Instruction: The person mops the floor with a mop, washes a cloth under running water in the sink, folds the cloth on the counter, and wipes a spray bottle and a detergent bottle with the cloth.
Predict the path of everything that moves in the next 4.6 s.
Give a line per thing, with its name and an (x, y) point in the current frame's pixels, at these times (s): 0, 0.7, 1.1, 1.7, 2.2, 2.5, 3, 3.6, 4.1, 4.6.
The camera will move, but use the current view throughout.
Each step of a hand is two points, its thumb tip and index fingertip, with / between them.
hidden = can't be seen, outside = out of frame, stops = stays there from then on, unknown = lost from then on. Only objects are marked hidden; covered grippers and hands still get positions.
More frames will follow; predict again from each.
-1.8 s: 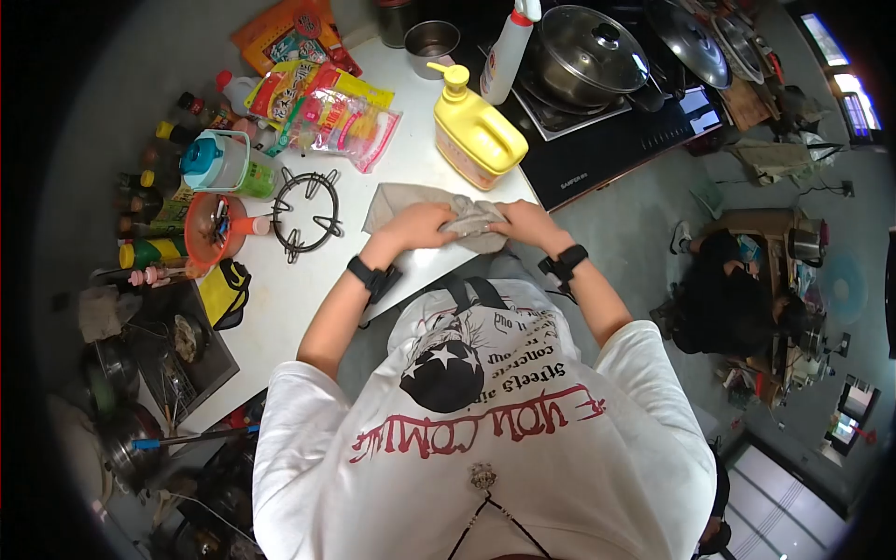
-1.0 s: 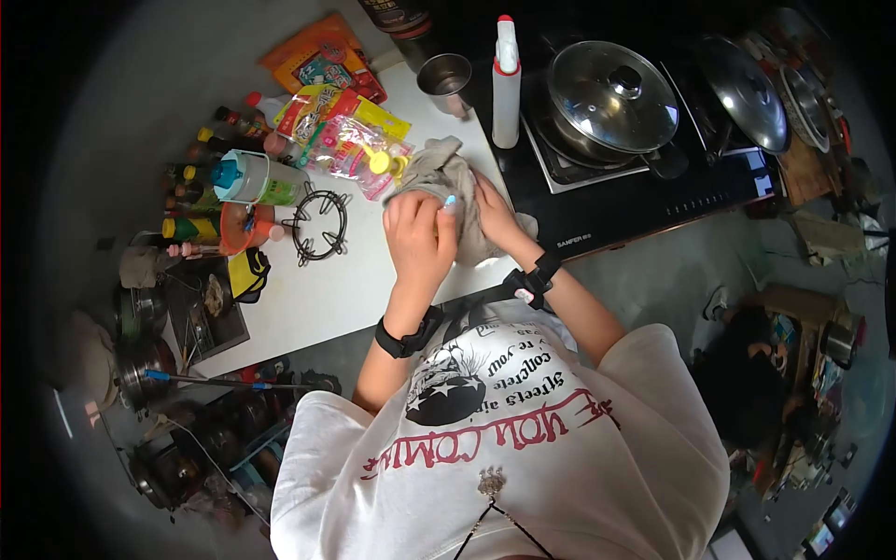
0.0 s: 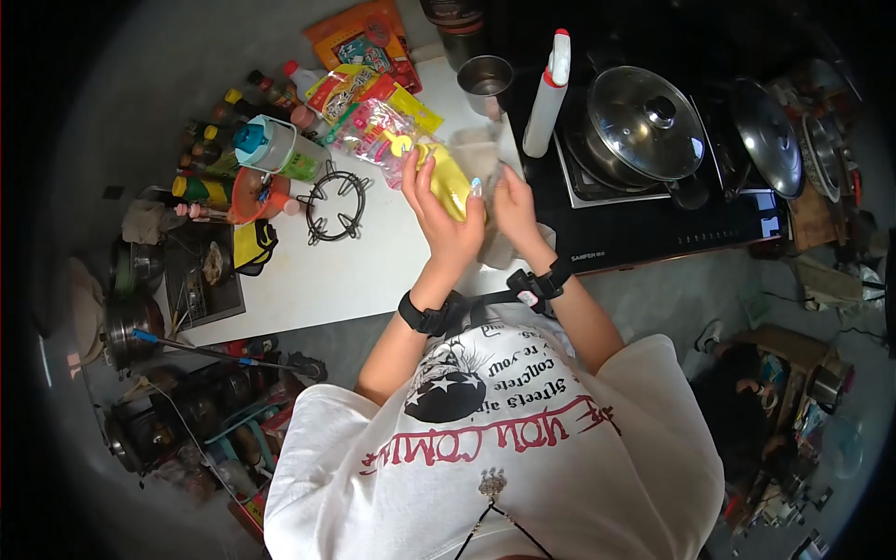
grey cloth: (483, 182) (502, 198) (483, 210) (476, 229) (489, 234) (494, 231) (369, 221) (428, 229) (432, 212) (435, 225)
yellow detergent pump bottle: (444, 182) (437, 179) (437, 175) (436, 177) (431, 182) (413, 181) (413, 181) (438, 177) (461, 215) (464, 214)
left hand: (468, 185)/(430, 153) (438, 186)/(402, 150) (434, 171)/(413, 136) (439, 175)/(423, 141) (420, 174)/(398, 148) (416, 182)/(395, 158) (397, 243)/(386, 210) (418, 189)/(425, 175) (432, 192)/(420, 174) (429, 187)/(431, 182)
right hand: (495, 175)/(485, 159) (531, 163)/(512, 161) (472, 175)/(489, 152) (469, 186)/(471, 149) (477, 189)/(475, 159) (488, 182)/(488, 155) (382, 231)/(379, 174) (437, 197)/(463, 159) (469, 226)/(481, 186) (490, 221)/(497, 184)

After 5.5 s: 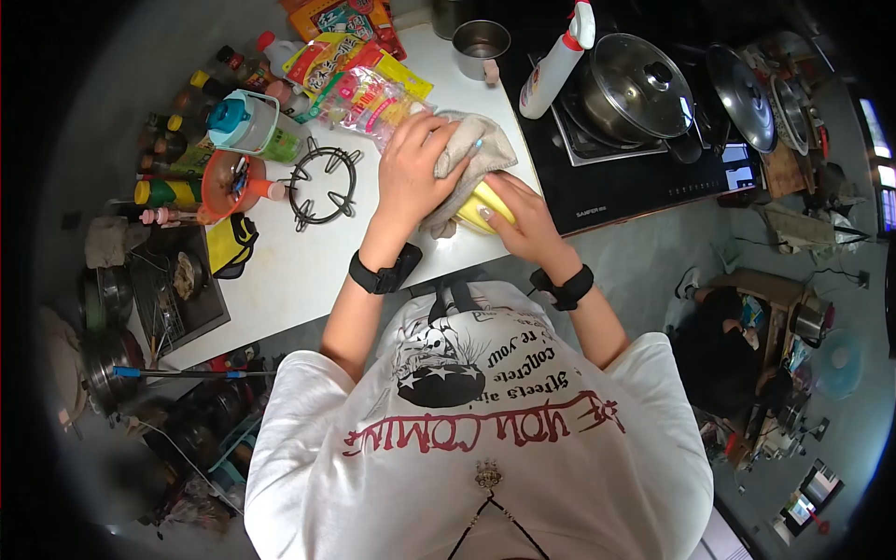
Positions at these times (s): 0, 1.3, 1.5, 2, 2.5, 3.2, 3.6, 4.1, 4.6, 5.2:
grey cloth: (465, 161) (450, 181) (438, 180) (417, 174) (365, 186) (407, 172) (405, 178) (362, 195) (345, 218) (350, 198)
yellow detergent pump bottle: (483, 200) (484, 209) (478, 200) (465, 199) (433, 211) (462, 203) (466, 193) (442, 192) stops
white spray bottle with red nozzle: (554, 67) (554, 67) (554, 67) (554, 67) (547, 67) (612, 187) (544, 246) (511, 236) (494, 235) (617, 220)
left hand: (471, 147)/(462, 119) (444, 155)/(432, 134) (438, 133)/(430, 135) (374, 133)/(408, 121) (310, 174)/(346, 148) (355, 147)/(390, 132) (355, 152)/(391, 136) (315, 181)/(342, 160) (293, 217)/(316, 193) (302, 188)/(320, 171)
right hand: (487, 211)/(482, 174) (487, 211)/(476, 177) (487, 209)/(477, 172) (549, 132)/(541, 108) (539, 28)/(566, 9) (593, 194)/(582, 158) (531, 243)/(517, 212) (473, 217)/(466, 188) (451, 206)/(451, 185) (643, 158)/(657, 99)

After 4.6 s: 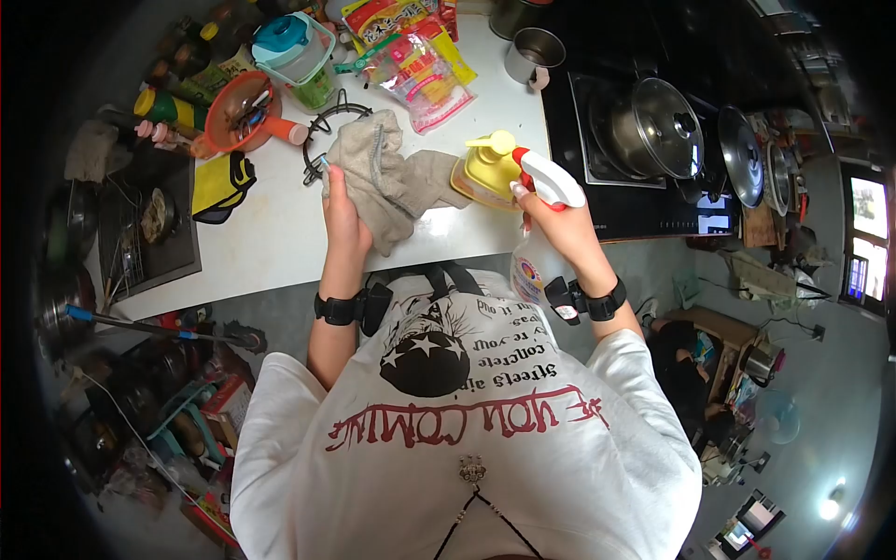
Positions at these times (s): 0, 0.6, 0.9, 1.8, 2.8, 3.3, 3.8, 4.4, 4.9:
grey cloth: (384, 176) (400, 157) (452, 139) (517, 136) (489, 138) (505, 132) (513, 137) (519, 152) (514, 154)
yellow detergent pump bottle: (494, 174) (494, 174) (494, 174) (519, 181) (511, 178) (514, 177) (519, 181) (529, 182) (525, 185)
white spray bottle with red nozzle: (540, 227) (664, 235) (623, 150) (572, 114) stops
left hand: (330, 160)/(357, 143) (355, 131)/(371, 121) (440, 111)/(449, 117) (504, 135)/(508, 101) (489, 152)/(496, 129) (481, 140)/(516, 120) (493, 151)/(513, 136) (494, 164)/(516, 157) (490, 171)/(511, 159)
right hand: (517, 189)/(517, 171) (707, 195)/(722, 156) (638, 120)/(650, 109) (556, 165)/(561, 141) (541, 151)/(538, 152) (546, 150)/(543, 156) (544, 147)/(541, 153) (549, 144)/(545, 157) (546, 149)/(535, 156)

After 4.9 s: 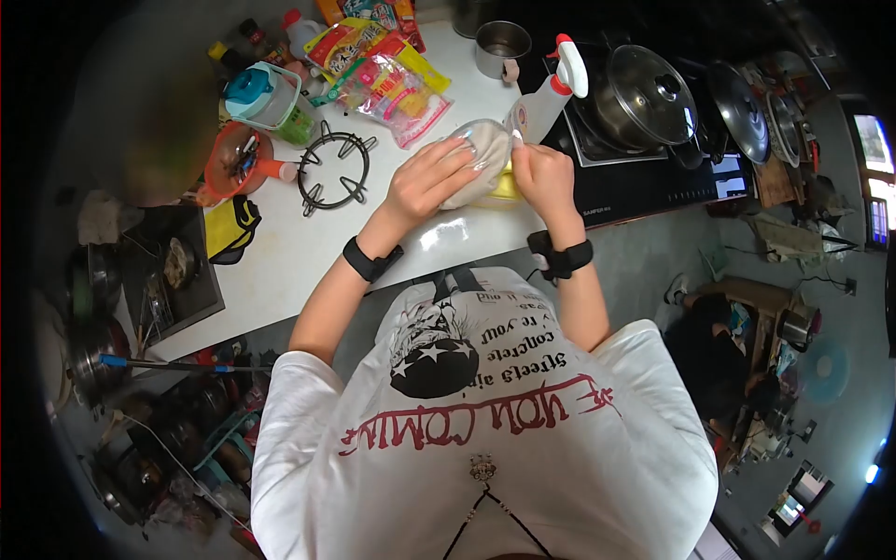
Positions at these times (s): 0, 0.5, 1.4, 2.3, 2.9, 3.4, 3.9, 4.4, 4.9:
grey cloth: (479, 154) (404, 147) (479, 147) (382, 190) (437, 176) (416, 216) (349, 253) (249, 264) (249, 264)
yellow detergent pump bottle: (501, 182) (485, 173) (495, 176) (484, 171) (486, 170) (473, 194) (466, 217) (204, 357) (148, 303)
left hand: (460, 176)/(475, 160) (411, 149)/(402, 125) (455, 161)/(481, 147) (348, 165)/(336, 144) (423, 135)/(439, 140) (397, 221)/(401, 218) (275, 281)/(288, 275) (234, 376)/(194, 332) (160, 316)/(148, 299)
right hand: (513, 142)/(507, 151) (515, 139)/(506, 146) (515, 137)/(517, 152) (513, 145)/(510, 152) (514, 145)/(507, 148) (495, 188)/(491, 171) (500, 177)/(500, 166) (179, 338)/(175, 327) (121, 266)/(127, 269)

